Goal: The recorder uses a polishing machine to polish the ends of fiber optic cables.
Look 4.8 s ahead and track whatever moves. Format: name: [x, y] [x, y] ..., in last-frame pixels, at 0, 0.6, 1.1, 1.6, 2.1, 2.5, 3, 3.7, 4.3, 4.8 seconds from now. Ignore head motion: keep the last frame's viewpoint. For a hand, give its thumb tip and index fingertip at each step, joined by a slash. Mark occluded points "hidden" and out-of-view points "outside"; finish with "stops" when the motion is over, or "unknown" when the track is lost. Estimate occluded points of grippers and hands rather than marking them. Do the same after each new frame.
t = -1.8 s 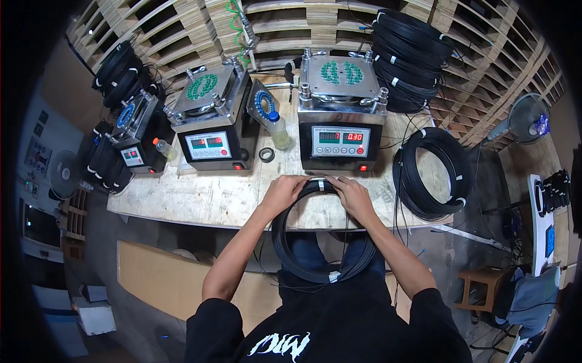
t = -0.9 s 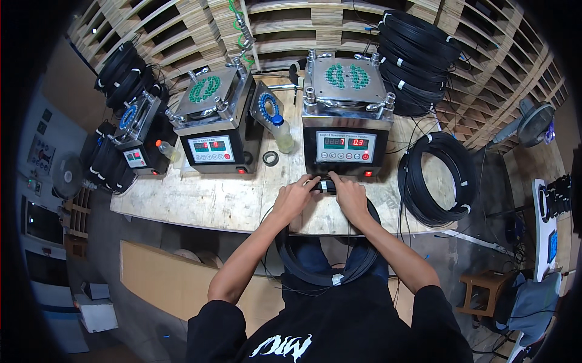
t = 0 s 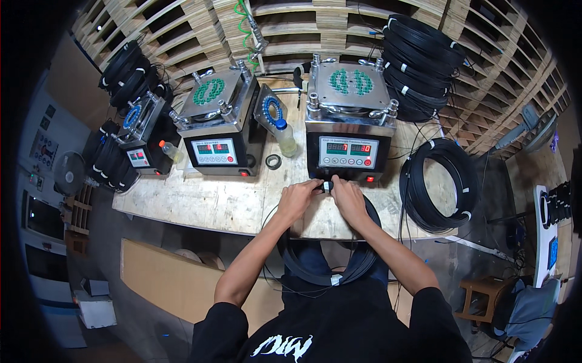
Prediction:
square metal polishing fixture plate with green sockets: [350, 83] [350, 83] [349, 77] [327, 52] [314, 46] [318, 44] [313, 44] [313, 44] [313, 44] [317, 47]
metal air blow gun on green hose: [257, 38] [257, 38] [257, 38] [257, 38] [257, 38] [257, 38] [252, 40] [235, 19] [398, 44] [394, 33]
left hand: [320, 191]/[320, 183] [297, 153]/[293, 150] [329, 84]/[318, 72] [307, 79]/[303, 75] [310, 80]/[309, 83] [311, 82]/[308, 80] [256, 29]/[241, 30] outside [276, 45]/[272, 40] [304, 70]/[298, 66]
right hand: [335, 190]/[336, 182] [385, 147]/[380, 146] [373, 74]/[373, 80] [349, 29]/[350, 47] [340, 43]/[328, 30] [347, 47]/[332, 32] [411, 84]/[403, 80] [390, 37]/[377, 28] [379, 56]/[358, 43] [375, 41]/[367, 34]

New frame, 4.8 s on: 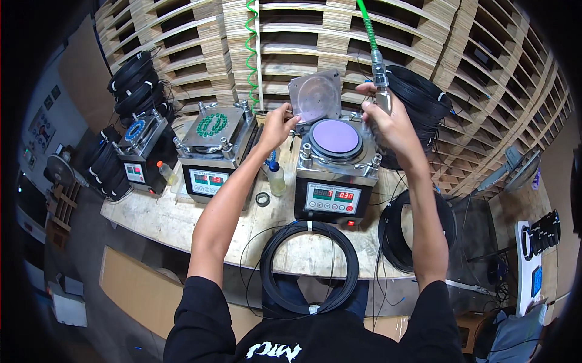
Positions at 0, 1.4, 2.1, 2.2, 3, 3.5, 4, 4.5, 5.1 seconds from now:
metal air blow gun on green hose: [383, 98] [383, 109] [431, 134] [431, 135] [391, 115] [394, 117] [419, 121] [327, 111] [241, 64]
round purple polishing pad: [335, 136] [335, 136] [340, 137] [339, 137] [327, 112] [328, 121] [337, 136] stops
left hand: [300, 118]/[295, 113] [296, 118]/[292, 115] [339, 152]/[339, 134] [338, 153]/[338, 135] [309, 125]/[321, 97] [321, 130]/[329, 113] [327, 149]/[332, 140] [319, 85]/[326, 83] [246, 50]/[243, 49]
right hand: [365, 103]/[360, 95] [376, 114]/[371, 112] [408, 138]/[402, 132] [407, 141]/[400, 134] [361, 118]/[356, 112] [376, 120]/[371, 109] [397, 123]/[391, 113] [336, 145]/[325, 138] [410, 187]/[404, 186]

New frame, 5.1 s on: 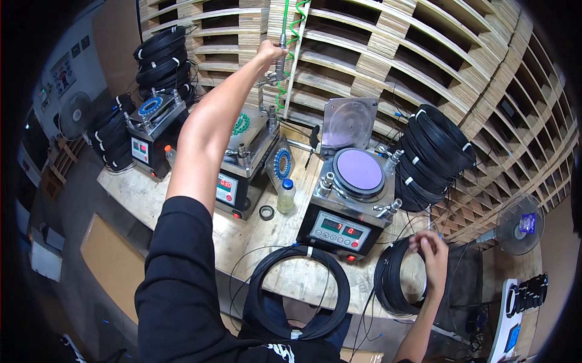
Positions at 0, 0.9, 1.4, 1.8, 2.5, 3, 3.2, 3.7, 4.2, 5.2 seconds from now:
metal air blow gun on green hose: [279, 65] [324, 104] stops
clear plastic bottle with blue cap: [286, 196] [286, 196] [289, 171] [341, 146] [356, 147] [370, 155] [377, 150] [379, 134] [395, 135] [290, 148]
left hand: [287, 52]/[283, 50] [287, 182]/[272, 152] [299, 183]/[288, 161] [324, 140]/[348, 132] [349, 136]/[345, 137] [365, 145]/[381, 144] [380, 140]/[398, 135] [311, 139]/[300, 122] [323, 131]/[312, 112] [300, 170]/[285, 161]
right hand: [422, 238]/[416, 234] [411, 252]/[405, 249] [402, 265]/[397, 260] [397, 261]/[392, 258] [390, 169]/[384, 168] [369, 164]/[382, 149] [363, 162]/[379, 145] [371, 147]/[382, 133] [383, 144]/[391, 134] [403, 163]/[405, 153]

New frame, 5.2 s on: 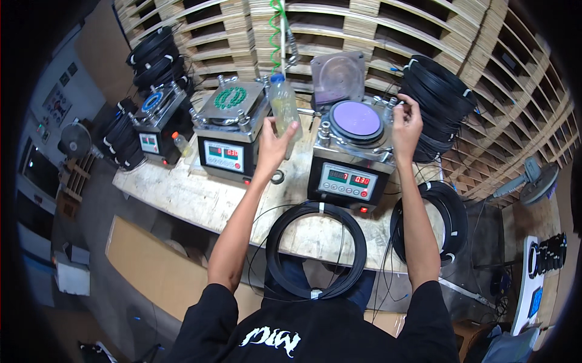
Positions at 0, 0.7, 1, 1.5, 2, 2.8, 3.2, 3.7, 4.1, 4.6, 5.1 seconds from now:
coil of black fiber optic cable with blue connectors: [316, 250] [316, 250] [316, 250] [316, 250] [316, 250] [316, 250] [316, 250] [316, 250] [317, 250] [310, 256] [208, 154]
square metal polishing fixture plate with green sockets: [338, 78] [338, 78] [338, 78] [339, 77] [366, 89] [361, 115] stops
clear plastic bottle with blue cap: [284, 106] [288, 164] [290, 160] stops
left hand: [298, 126]/[284, 121] [294, 176]/[285, 156] [285, 162]/[279, 141] [321, 98]/[320, 100] [340, 102]/[337, 85] [333, 113]/[331, 107] [333, 115]/[325, 104] [332, 114]/[325, 101] [307, 201]/[302, 190] [292, 219]/[287, 208] [194, 112]/[186, 101]
right hand: [396, 107]/[397, 97] [399, 111]/[398, 104] [398, 111]/[395, 105] [334, 49]/[334, 54] [388, 76]/[388, 80] [386, 121]/[388, 113] [385, 123]/[388, 117] [386, 121]/[389, 117] [355, 215]/[356, 209] [334, 224]/[329, 206] [242, 109]/[231, 86]

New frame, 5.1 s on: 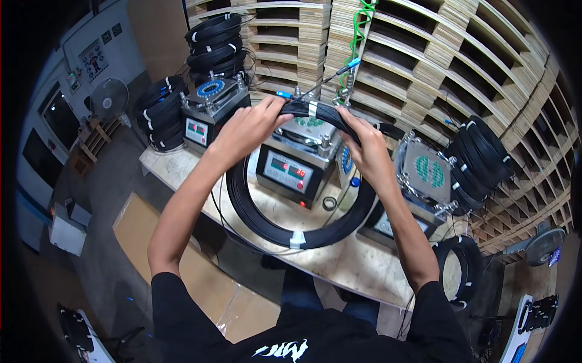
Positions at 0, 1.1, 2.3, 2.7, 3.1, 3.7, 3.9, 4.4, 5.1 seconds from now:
coil of black fiber optic cable with blue connectors: [302, 174] [285, 142] [285, 131] [288, 130] [292, 135] [291, 134] [290, 135] stops
left hand: [288, 121]/[279, 106] [291, 103]/[308, 103] [306, 63]/[313, 68] [305, 74]/[310, 75] [304, 91]/[307, 91] [307, 94]/[307, 92] [307, 95]/[307, 91] [312, 97]/[314, 93] [315, 100]/[319, 98]
right hand: [342, 137]/[339, 111] [338, 128]/[337, 116] [346, 85]/[348, 82] [337, 101]/[338, 97] [336, 111]/[336, 107] [331, 104]/[334, 104] [329, 106]/[331, 106] [331, 109]/[334, 107] [333, 113]/[332, 110]

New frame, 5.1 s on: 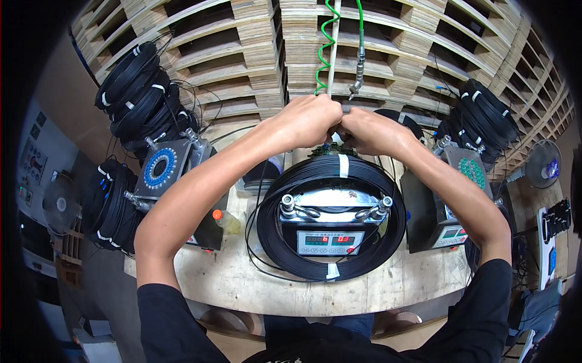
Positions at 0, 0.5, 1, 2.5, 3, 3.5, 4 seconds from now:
left hand: [323, 135]/[327, 129] [330, 143]/[325, 133] [330, 146]/[330, 136] [329, 133]/[331, 126] [332, 134]/[337, 126] [334, 136]/[331, 128] [313, 103]/[316, 110]
right hand: [353, 144]/[349, 139] [349, 148]/[340, 132] [354, 148]/[349, 134] [336, 142]/[336, 135] [343, 146]/[342, 137] [335, 145]/[336, 136] [375, 112]/[367, 109]

